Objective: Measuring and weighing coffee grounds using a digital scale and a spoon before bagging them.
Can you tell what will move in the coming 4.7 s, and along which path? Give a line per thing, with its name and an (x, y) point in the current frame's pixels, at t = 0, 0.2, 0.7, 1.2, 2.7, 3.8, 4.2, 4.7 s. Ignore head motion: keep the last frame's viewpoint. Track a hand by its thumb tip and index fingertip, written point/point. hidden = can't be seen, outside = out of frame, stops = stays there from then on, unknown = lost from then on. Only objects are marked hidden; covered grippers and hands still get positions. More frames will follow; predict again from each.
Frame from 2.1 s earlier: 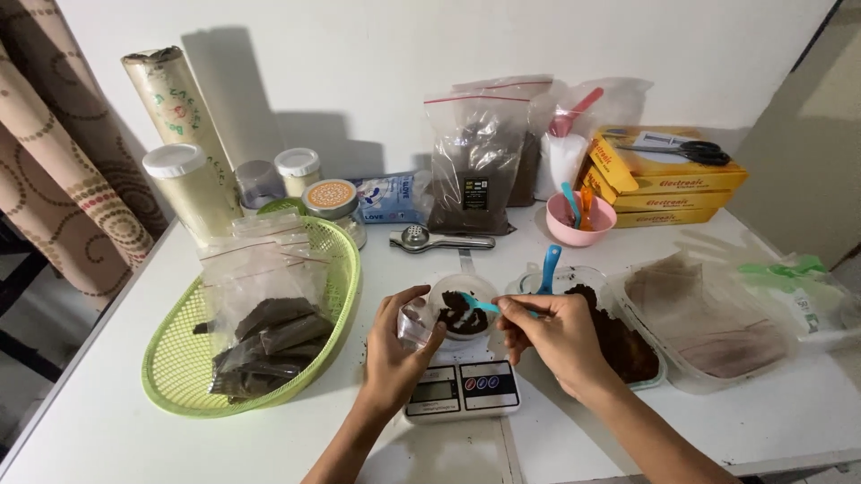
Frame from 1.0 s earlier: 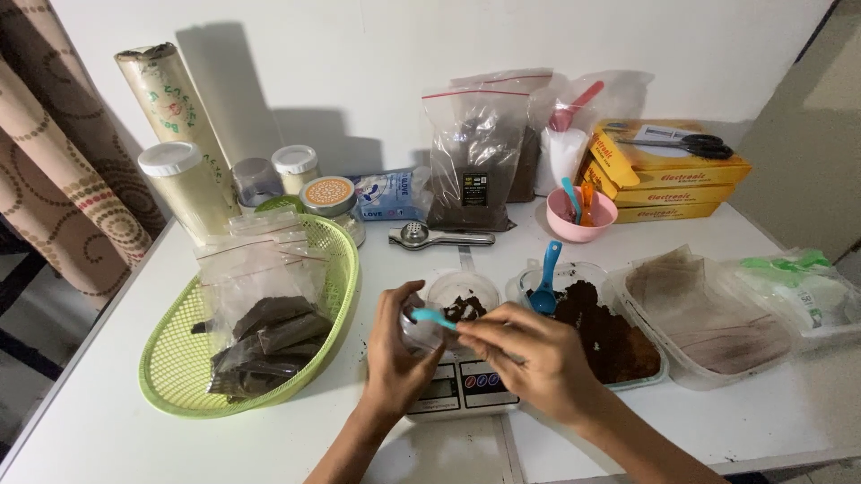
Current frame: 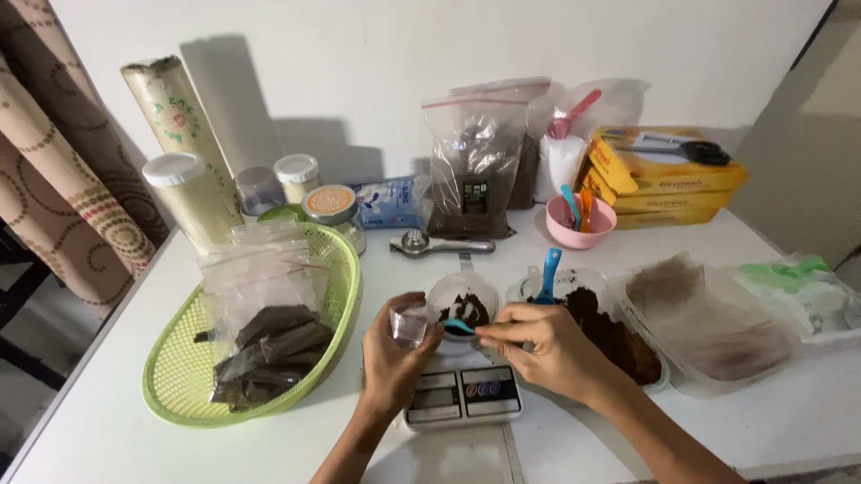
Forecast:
small teal plastic spoon: (470, 329) (473, 324) (477, 315) (485, 308) (491, 304) (480, 309) (643, 331) (635, 364)
small clear plastic cup: (463, 305) (463, 305) (463, 305) (463, 305) (463, 305) (463, 305) (463, 305) (537, 295)
small clear zip bag: (410, 327) (411, 328) (415, 332) (417, 333) (418, 326) (423, 332) (419, 324) (472, 323)
left hand: (442, 327)/(426, 299) (441, 333)/(426, 300) (441, 332)/(432, 298) (445, 332)/(435, 297) (446, 331)/(419, 286) (449, 328)/(430, 291) (443, 327)/(435, 289) (497, 308)/(493, 283)
right hand: (482, 348)/(472, 333) (488, 340)/(476, 323) (502, 332)/(483, 315) (508, 324)/(489, 305) (501, 309)/(491, 301) (494, 318)/(486, 308) (643, 318)/(656, 335) (642, 354)/(710, 376)

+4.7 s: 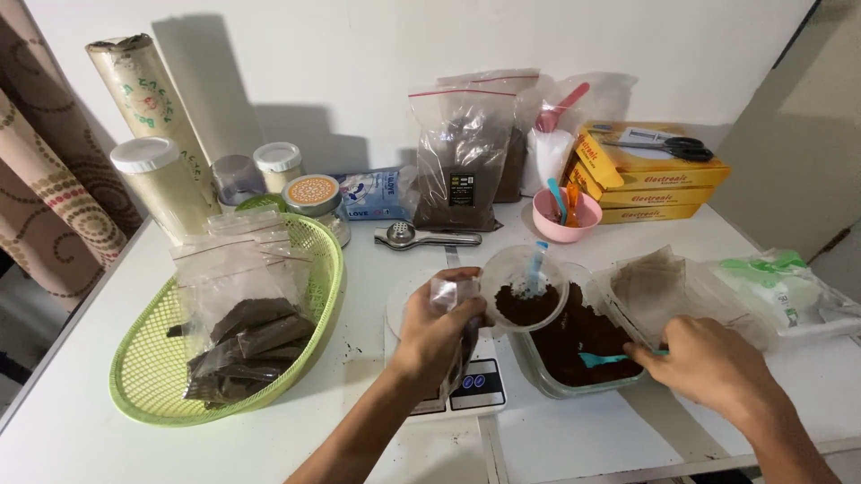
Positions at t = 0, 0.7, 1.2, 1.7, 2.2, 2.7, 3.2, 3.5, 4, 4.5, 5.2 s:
small teal plastic spoon: (619, 358) (651, 363) stops
small clear plastic cup: (523, 288) (572, 280) (570, 277) (585, 290) (623, 268) (599, 274) (569, 282) (565, 281) (564, 271) (495, 253) (439, 301)
small clear zip bag: (457, 316) (502, 316) (503, 315) (512, 316) (533, 309) (551, 321) (553, 320) (554, 319) (546, 316) (433, 266) (385, 266)
left hand: (483, 301)/(479, 275) (528, 296)/(530, 272) (531, 295)/(533, 287) (541, 299)/(540, 286) (540, 317)/(532, 232) (572, 331)/(530, 238) (585, 323)/(530, 240) (576, 319)/(529, 241) (568, 317)/(527, 242) (479, 272)/(412, 196) (433, 270)/(358, 180)
right hand: (625, 347)/(691, 368) (618, 312)/(630, 262) (618, 312)/(624, 258) (581, 339)/(620, 232) (605, 330)/(612, 226) (604, 320)/(572, 227) (604, 296)/(544, 247) (606, 282)/(544, 251) (600, 280)/(544, 232) (472, 294)/(509, 222) (424, 335)/(445, 257)

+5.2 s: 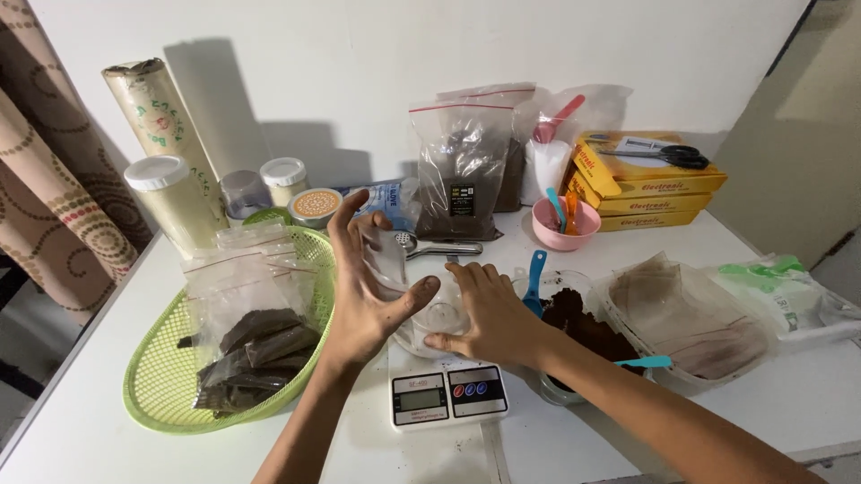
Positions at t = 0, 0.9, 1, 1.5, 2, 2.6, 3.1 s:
small clear zip bag: (386, 276) (423, 282) (429, 285) (454, 327) (475, 331) (481, 303) (474, 326)
left hand: (433, 279)/(360, 194) (432, 253)/(382, 190) (436, 260)/(389, 193) (480, 303)/(474, 257) (487, 303)/(483, 259) (449, 287)/(434, 232) (470, 302)/(474, 258)
right hand: (426, 343)/(446, 266) (463, 285)/(457, 265) (473, 283)/(460, 256) (488, 291)/(476, 261) (491, 300)/(482, 268) (520, 273)/(519, 251) (486, 303)/(484, 276)

